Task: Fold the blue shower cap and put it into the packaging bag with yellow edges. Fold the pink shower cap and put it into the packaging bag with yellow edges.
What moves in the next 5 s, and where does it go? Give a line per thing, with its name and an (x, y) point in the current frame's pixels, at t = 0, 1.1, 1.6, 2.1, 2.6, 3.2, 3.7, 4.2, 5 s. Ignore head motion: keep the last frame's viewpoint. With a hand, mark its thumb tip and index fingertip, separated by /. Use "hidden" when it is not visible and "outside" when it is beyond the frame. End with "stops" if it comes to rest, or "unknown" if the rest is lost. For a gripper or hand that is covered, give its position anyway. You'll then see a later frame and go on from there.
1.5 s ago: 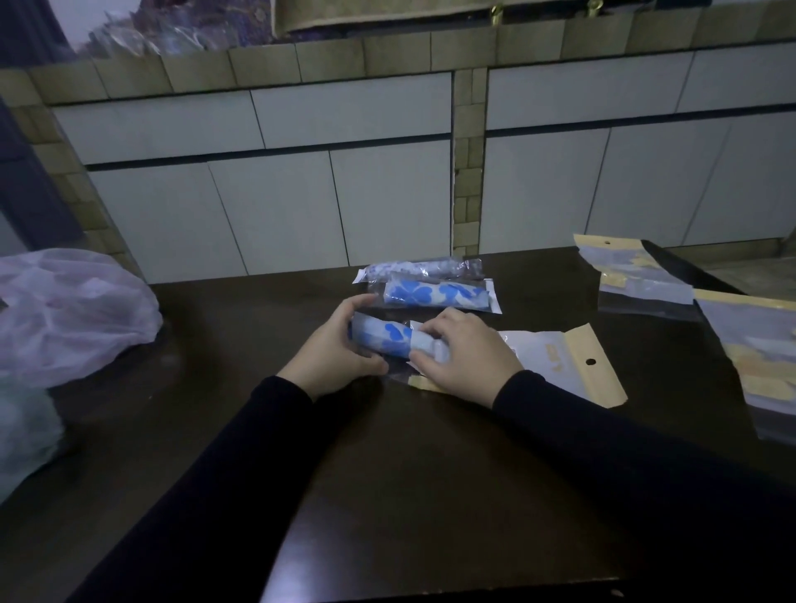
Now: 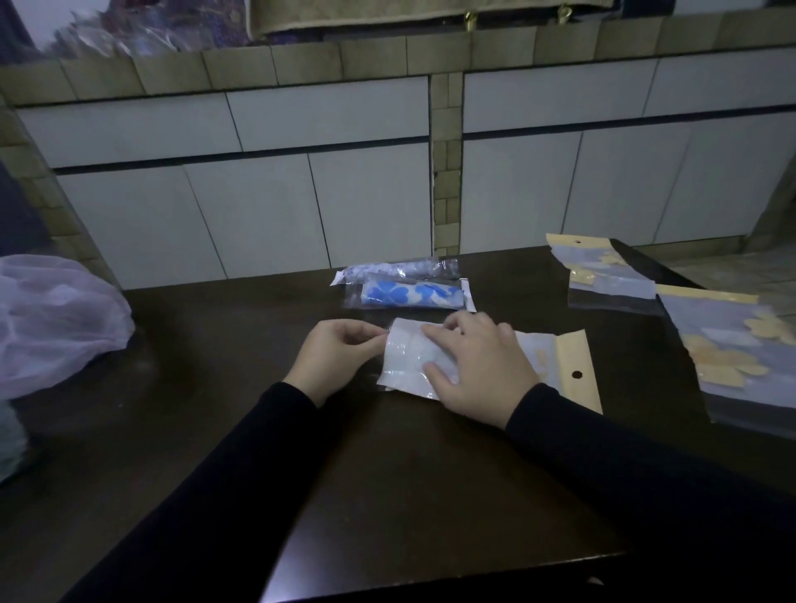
yellow-edged packaging bag with barcode: (491, 364) (295, 308) (290, 306) (283, 313) stops
pink shower cap: (52, 323) (52, 323) (52, 323) (30, 319) (117, 274) (213, 291) (318, 286) (414, 341) (430, 354)
left hand: (392, 335)/(395, 337) (267, 364)/(254, 343) (216, 338)/(203, 318) (99, 328)/(42, 307) (131, 275)/(83, 264) (157, 233)/(138, 237) (268, 202)/(249, 224) (343, 276)/(343, 286) (358, 285)/(354, 293)
right hand: (420, 354)/(419, 316) (274, 285)/(280, 274) (234, 288)/(252, 279) (109, 321)/(132, 292) (158, 279)/(171, 301) (202, 271)/(210, 221) (348, 217)/(354, 201) (450, 290)/(445, 292) (471, 276)/(468, 286)

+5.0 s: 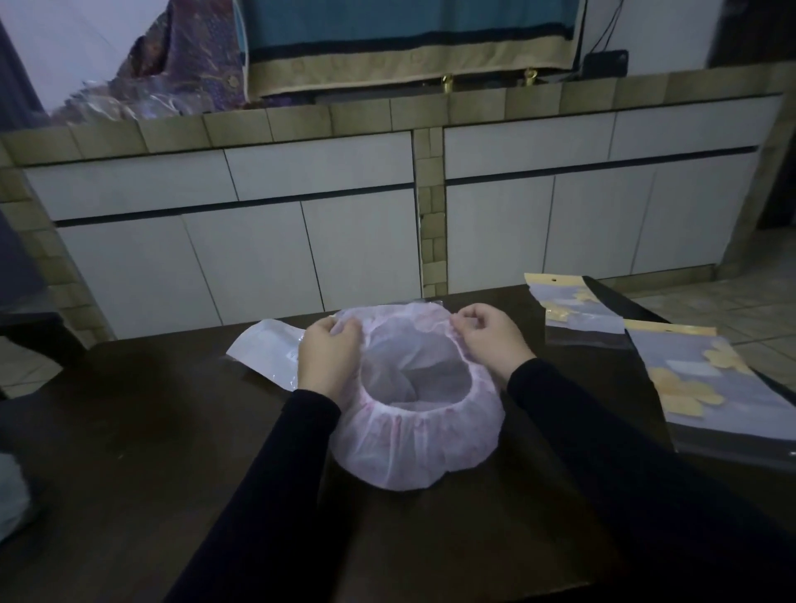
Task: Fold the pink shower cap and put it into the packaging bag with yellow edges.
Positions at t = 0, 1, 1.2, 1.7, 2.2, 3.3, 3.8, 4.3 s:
pink shower cap: (417, 394) (459, 403) (454, 413) (429, 417) (439, 442) stops
left hand: (347, 332)/(343, 340) (408, 310)/(388, 336) (405, 337)/(402, 345) (365, 360)/(358, 366) (443, 326)/(425, 341) (461, 426)/(407, 366) (420, 411)/(394, 358) (416, 399)/(401, 365)
right hand: (451, 320)/(449, 329) (492, 325)/(499, 342) (494, 341)/(493, 349) (470, 316)/(491, 352) (470, 317)/(476, 339) (445, 404)/(455, 375) (443, 411)/(460, 387) (421, 405)/(427, 365)

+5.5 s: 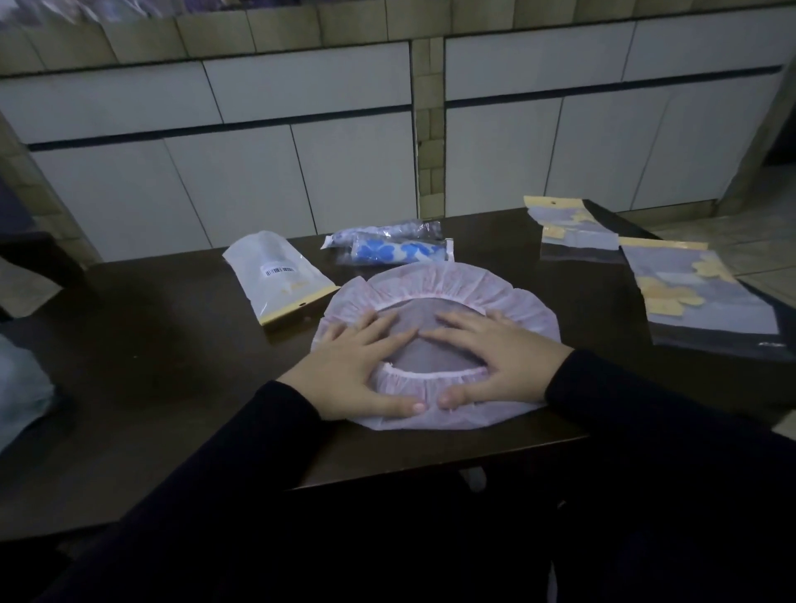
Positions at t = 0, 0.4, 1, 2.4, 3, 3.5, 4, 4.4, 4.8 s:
pink shower cap: (435, 346) (430, 339) (433, 319) (415, 307) (420, 305) (427, 317) (430, 318) (447, 315) (436, 321)
left hand: (420, 402)/(422, 322) (415, 371)/(413, 332) (411, 339)/(395, 366) (347, 300)/(346, 291) (417, 323)/(404, 282) (399, 288)/(404, 293) (375, 285)/(377, 285) (441, 307)/(438, 287) (440, 348)/(429, 289)
right hand: (433, 393)/(416, 329) (435, 365)/(425, 326) (488, 293)/(472, 336) (480, 286)/(482, 286) (432, 309)/(423, 279) (440, 284)/(437, 269) (453, 271)/(457, 272) (451, 253)/(453, 250) (439, 318)/(444, 279)

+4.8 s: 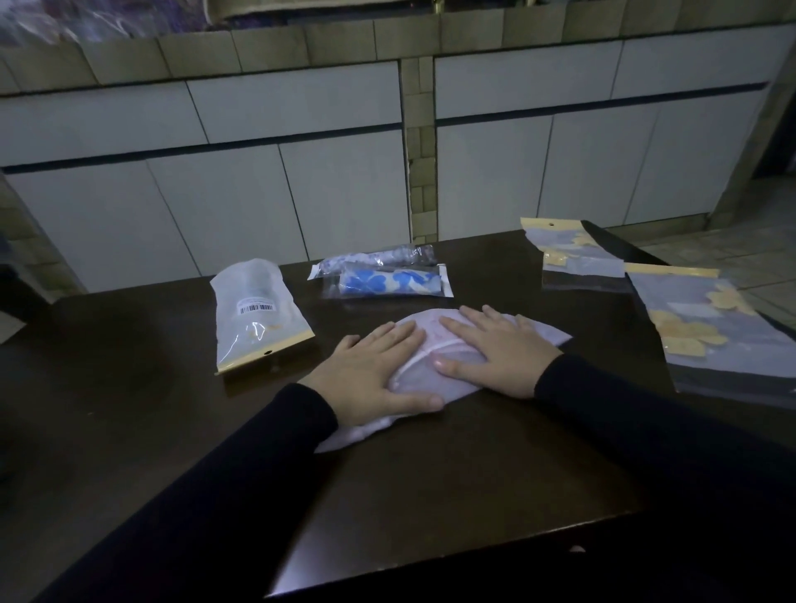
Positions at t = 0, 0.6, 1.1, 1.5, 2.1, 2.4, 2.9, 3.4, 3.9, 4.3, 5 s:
pink shower cap: (433, 363) (478, 372) (471, 363) (465, 359) (464, 354) (462, 352) (459, 350) (459, 350) (456, 344) stops
left hand: (438, 399)/(424, 326) (481, 375)/(482, 334) (472, 401)/(476, 370) (488, 453)/(486, 408) (480, 441)/(473, 430) (474, 413)/(474, 418) (467, 417)/(483, 411) (476, 432)/(476, 412) (455, 381)/(465, 392) (457, 379)/(457, 384) (461, 408)/(463, 378)
right hand: (436, 361)/(439, 314) (486, 333)/(472, 311) (468, 371)/(469, 360) (515, 472)/(504, 417) (501, 441)/(538, 440) (501, 398)/(519, 417) (500, 397)/(494, 392) (505, 413)/(519, 414) (500, 376)/(498, 370) (496, 369)/(499, 366) (495, 397)/(491, 377)

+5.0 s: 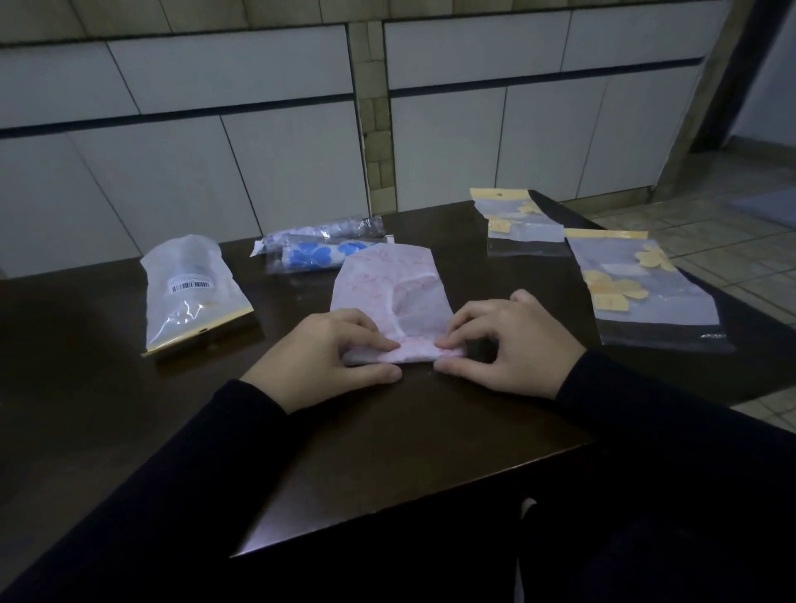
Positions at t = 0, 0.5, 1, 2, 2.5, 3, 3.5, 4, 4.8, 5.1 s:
pink shower cap: (396, 307) (393, 297) (392, 297) (391, 297) (392, 295) (393, 292) (393, 287) (394, 281) (398, 295) (402, 291)
left hand: (399, 372)/(404, 344) (386, 333)/(389, 334) (386, 328)/(378, 325) (378, 348)/(383, 327) (370, 316)/(369, 317) (371, 315)/(372, 308) (388, 330)/(389, 313) (385, 309)/(391, 303) (380, 307)/(381, 300) (383, 307)/(386, 306)
right hand: (432, 359)/(431, 342) (431, 325)/(432, 324) (424, 318)/(436, 325) (424, 341)/(421, 320) (421, 313)/(432, 325) (415, 305)/(421, 295) (402, 323)/(421, 314) (410, 301)/(423, 309) (409, 296)/(415, 290) (414, 296)/(416, 299)

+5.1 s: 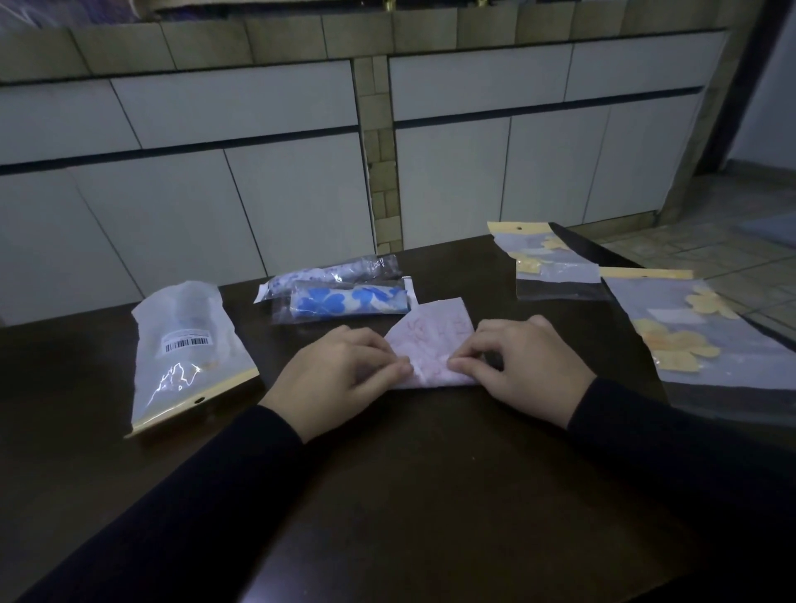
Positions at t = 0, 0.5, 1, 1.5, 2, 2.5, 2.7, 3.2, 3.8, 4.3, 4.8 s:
pink shower cap: (430, 348) (431, 345) (429, 356) (429, 352) (429, 354) (427, 364) (430, 363) (427, 361) (431, 349) stops
left hand: (411, 371)/(411, 365) (415, 369)/(403, 367) (413, 362)/(403, 354) (418, 370)/(413, 360) (422, 370)/(411, 356) (411, 353)/(412, 336) (422, 368)/(427, 352) (434, 378)/(426, 349) (417, 344)/(425, 327) (417, 334)/(418, 330) (437, 363)/(445, 335)
right hand: (446, 355)/(445, 356) (449, 362)/(444, 355) (452, 341)/(458, 339) (444, 351)/(436, 341) (445, 356)/(444, 336) (447, 341)/(450, 341) (446, 341)/(449, 339) (439, 365)/(445, 339) (447, 330)/(437, 322) (443, 337)/(430, 321) (443, 345)/(436, 327)

